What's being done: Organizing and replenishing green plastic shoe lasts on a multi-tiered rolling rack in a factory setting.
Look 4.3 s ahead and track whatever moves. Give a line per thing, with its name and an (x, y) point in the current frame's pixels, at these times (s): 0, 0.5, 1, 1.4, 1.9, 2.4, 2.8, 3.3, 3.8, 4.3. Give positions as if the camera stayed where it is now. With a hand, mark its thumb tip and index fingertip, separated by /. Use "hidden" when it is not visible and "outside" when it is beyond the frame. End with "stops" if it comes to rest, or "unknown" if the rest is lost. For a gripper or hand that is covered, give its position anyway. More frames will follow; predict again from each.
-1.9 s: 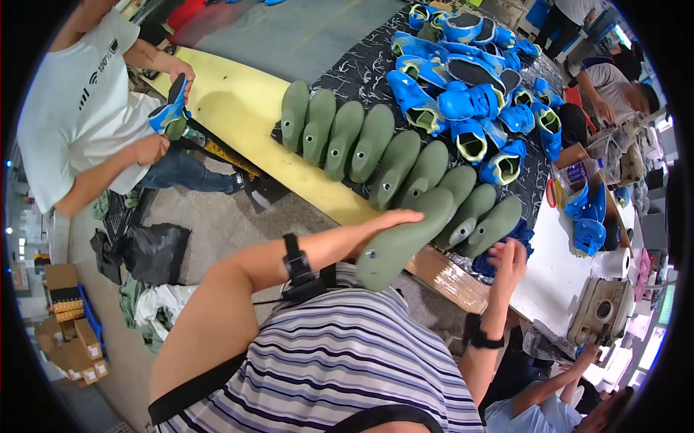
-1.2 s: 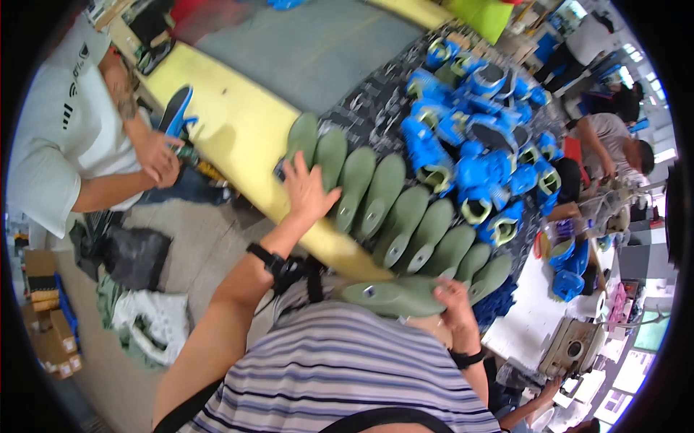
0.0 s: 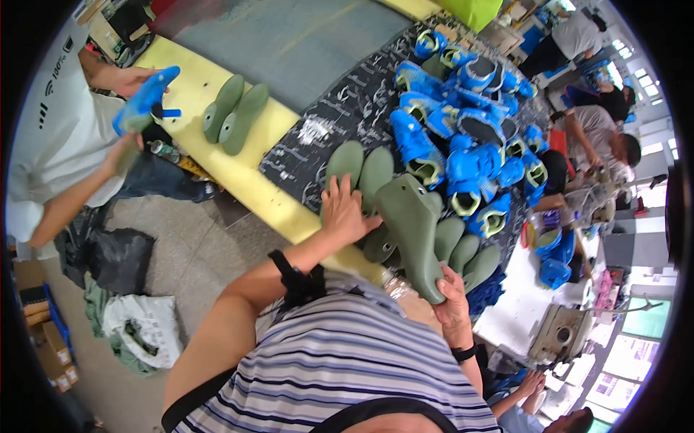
green shoe last: (412, 233) (408, 57) (423, 63) (433, 68) stops
green shoe last: (344, 170) (321, 162) (314, 162) (316, 158) (317, 166) (296, 162) (273, 120) (264, 130) stops
green shoe last: (374, 178) (349, 177) (344, 177) (349, 186) (424, 81) (437, 40) hidden hidden hidden hidden
green shoe last: (381, 242) (381, 242) (381, 242) (381, 242) (381, 242) (381, 242) (381, 242) (392, 206) (299, 147) (296, 151)
green shoe last: (433, 206) (433, 206) (433, 206) (433, 206) (433, 206) (433, 206) (433, 206) (405, 237) (456, 87) hidden
left hand: (371, 209)/(350, 190) (336, 207)/(322, 195) (328, 209)/(313, 199) (334, 202)/(320, 192) (311, 205)/(317, 190) (296, 198)/(300, 188) (263, 141)/(268, 130) (378, 237)/(387, 223) (297, 183)/(303, 169) (294, 171)/(301, 158)
right hand: (442, 279)/(426, 260) (423, 68)/(415, 69) (375, 58)/(372, 61) (349, 159)/(363, 162) (472, 87)/(469, 89) (459, 38)/(455, 36) (453, 198)/(449, 194) (416, 201)/(429, 193) (498, 100)/(495, 100) (547, 141)/(542, 146)

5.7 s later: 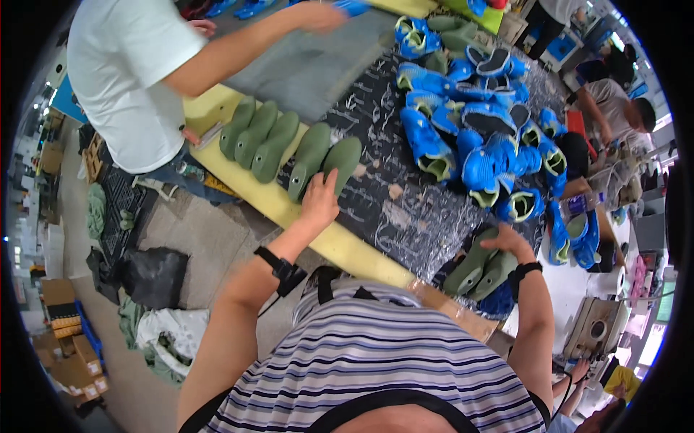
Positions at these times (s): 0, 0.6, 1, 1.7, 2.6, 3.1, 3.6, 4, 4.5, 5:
green shoe last: (339, 168) (331, 174) (331, 174) (331, 174) (331, 174) (331, 174) (331, 174) (331, 174) (331, 174) (316, 159)
green shoe last: (472, 262) (464, 181) (454, 38) hidden hidden hidden hidden hidden hidden hidden
green shoe last: (493, 276) (493, 276) (493, 276) (493, 276) (570, 207) (537, 110) (521, 63) hidden hidden hidden
green shoe last: hidden hidden hidden hidden (370, 84) (362, 86) (370, 86) (384, 96) (382, 201) (355, 174)
left hand: (331, 201)/(334, 172) (373, 204)/(373, 188) (371, 209)/(371, 193) (369, 204)/(371, 188) (390, 230)/(403, 217) (364, 85)/(339, 82) (375, 84)/(356, 72) (400, 93)/(395, 88) (367, 223)/(383, 207) (312, 179)/(300, 158)
right hand: (479, 243)/(488, 219) (504, 169)/(505, 155) (468, 64)/(478, 62) (522, 223)/(530, 219) (594, 242)/(595, 235) (557, 138)/(553, 138) (531, 85)/(529, 88) (554, 148)/(545, 145) (382, 245)/(391, 205) (329, 207)/(351, 178)

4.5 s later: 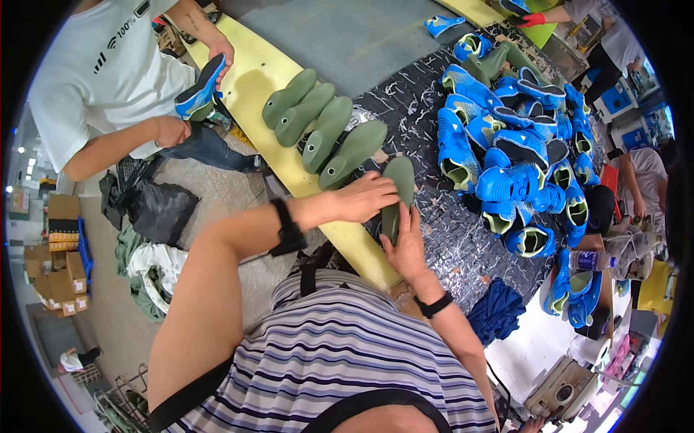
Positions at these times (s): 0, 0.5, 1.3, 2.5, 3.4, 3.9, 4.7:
green shoe last: (354, 154) (347, 135) hidden hidden hidden hidden (333, 138)
green shoe last: (397, 195) (378, 159) hidden hidden hidden hidden (358, 150)
left hand: (377, 212)/(397, 201) (338, 154)/(331, 130) (336, 351)/(343, 360) outside outside outside/(211, 429) outside/(242, 426)
right hand: (385, 238)/(406, 202) (345, 185)/(375, 163) (293, 425)/(302, 429) outside outside outside outside

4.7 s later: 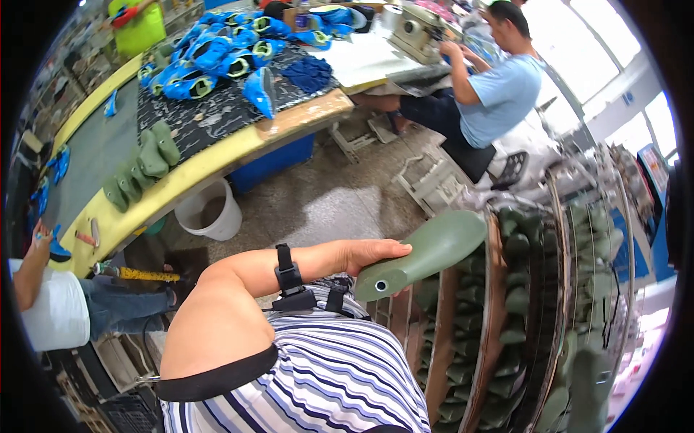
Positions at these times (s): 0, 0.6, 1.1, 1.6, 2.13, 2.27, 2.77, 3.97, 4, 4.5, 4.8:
green shoe last: (423, 254) (231, 156) (205, 125) (203, 129) (202, 131) (201, 130) (207, 123) stops
green shoe last: (588, 390) (303, 140) (235, 117) (235, 117) (235, 117) (235, 117) (226, 109) (222, 102) stops
blue shoe upper: (260, 92) (260, 92) (262, 83) (269, 56) (244, 52) stops
left hand: (410, 244)/(418, 274) (219, 152)/(242, 165) (206, 130)/(197, 135) (219, 140)/(212, 134) (216, 142)/(209, 133) (215, 142)/(209, 133) (224, 135)/(218, 125) (217, 135)/(214, 129) stops
right hand: (589, 377)/(587, 369) (318, 101)/(315, 106) (257, 111)/(250, 89) (250, 79)/(261, 59) (228, 72)/(231, 60) (236, 75)/(239, 65) (233, 130)/(241, 112) (263, 114)/(265, 100) (263, 113)/(265, 99) stops

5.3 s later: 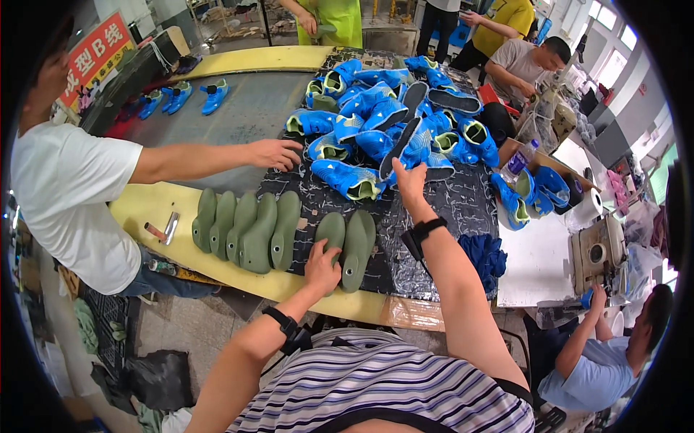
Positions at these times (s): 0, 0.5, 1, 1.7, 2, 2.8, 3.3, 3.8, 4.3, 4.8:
blue shoe upper: (402, 149) (414, 161) (428, 231) (422, 259) (413, 279) (389, 300) (399, 294) (442, 194) stops
left hand: (336, 264)/(338, 251) (336, 266)/(335, 249) (382, 217)/(397, 187) (403, 278)/(399, 273) (419, 270)/(426, 255) (408, 276)/(403, 278) (411, 271)/(402, 268) (362, 266)/(346, 245) stops
right hand: (393, 159)/(422, 159) (417, 175)/(411, 172) (435, 270)/(427, 242) (419, 277)/(444, 245) (421, 278)/(435, 255) (403, 291)/(401, 289) (414, 281)/(414, 276) (415, 251)/(432, 231) (409, 272)/(420, 256) (411, 271)/(420, 254)

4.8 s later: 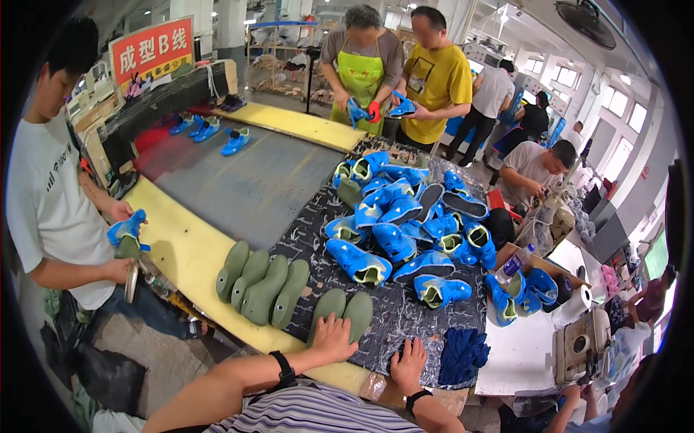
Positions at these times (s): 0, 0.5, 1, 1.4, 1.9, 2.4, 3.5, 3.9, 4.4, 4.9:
green shoe last: (232, 270) (232, 270) (232, 270) (232, 270) (209, 267) (207, 268) (207, 268) hidden hidden hidden
green shoe last: (249, 278) (249, 278) (249, 278) (252, 273) (227, 262) (225, 267) (225, 267) hidden hidden hidden
green shoe last: (265, 289) (265, 289) (265, 289) (271, 283) (247, 267) (243, 268) (243, 268) hidden hidden hidden
green shoe last: (290, 293) (290, 293) (290, 293) (290, 293) (290, 293) (292, 283) (268, 288) hidden hidden hidden
left hand: (354, 342)/(345, 322) (355, 346)/(345, 328) (356, 339)/(347, 322) (271, 300)/(255, 283) (249, 274)/(235, 257) (288, 305)/(290, 284) (410, 390)/(427, 372) (479, 340)/(490, 327) (453, 343)/(467, 332) (463, 337)/(472, 326)
right hand: (398, 354)/(409, 341) (399, 359)/(410, 345) (402, 351)/(410, 338) (404, 352)/(412, 339) (404, 353)/(412, 340) (402, 354)/(409, 341) (404, 409)/(415, 403) (431, 393)/(447, 388) (452, 351)/(468, 342) (394, 432)/(414, 431)

